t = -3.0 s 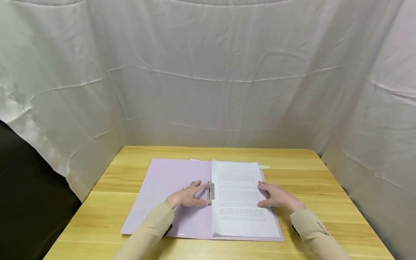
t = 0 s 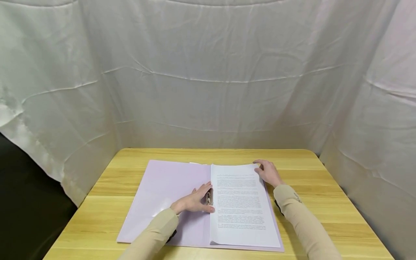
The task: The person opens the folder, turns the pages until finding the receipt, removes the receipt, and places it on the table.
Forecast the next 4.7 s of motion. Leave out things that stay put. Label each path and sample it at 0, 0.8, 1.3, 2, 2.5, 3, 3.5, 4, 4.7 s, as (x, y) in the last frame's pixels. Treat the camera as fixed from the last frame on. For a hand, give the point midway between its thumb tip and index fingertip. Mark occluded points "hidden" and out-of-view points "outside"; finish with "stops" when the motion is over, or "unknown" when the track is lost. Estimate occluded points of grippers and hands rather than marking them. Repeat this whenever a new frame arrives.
printed white page: (240, 203) (240, 203) (240, 202) (239, 203) (239, 203) (238, 202) (235, 201) (228, 201) (221, 202)
left hand: (214, 197) (214, 197) (214, 196) (209, 191) (204, 186) unknown
right hand: (255, 165) (256, 166) (251, 164) (251, 164) (252, 164) (251, 167) (246, 166) (238, 168) (231, 172)

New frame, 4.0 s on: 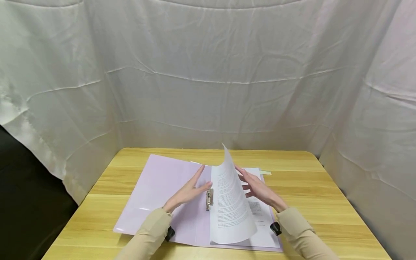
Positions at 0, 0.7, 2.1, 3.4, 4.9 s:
printed white page: (229, 197) (223, 198) (214, 193) (198, 200) (192, 203)
left hand: (208, 173) (213, 166) (208, 167) (185, 178) (187, 185)
right hand: (239, 168) (231, 172) (228, 177) (242, 175) (250, 171)

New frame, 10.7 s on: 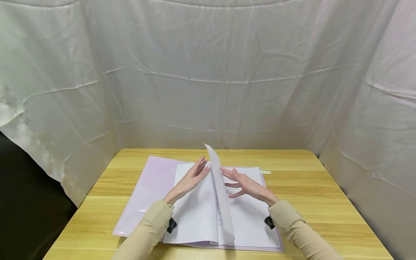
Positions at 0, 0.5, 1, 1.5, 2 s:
printed white page: (220, 195) (215, 194) (208, 194) (204, 196) (199, 200)
left hand: (208, 162) (205, 162) (204, 166) (198, 172) (191, 175)
right hand: (227, 169) (226, 172) (226, 175) (230, 176) (234, 178)

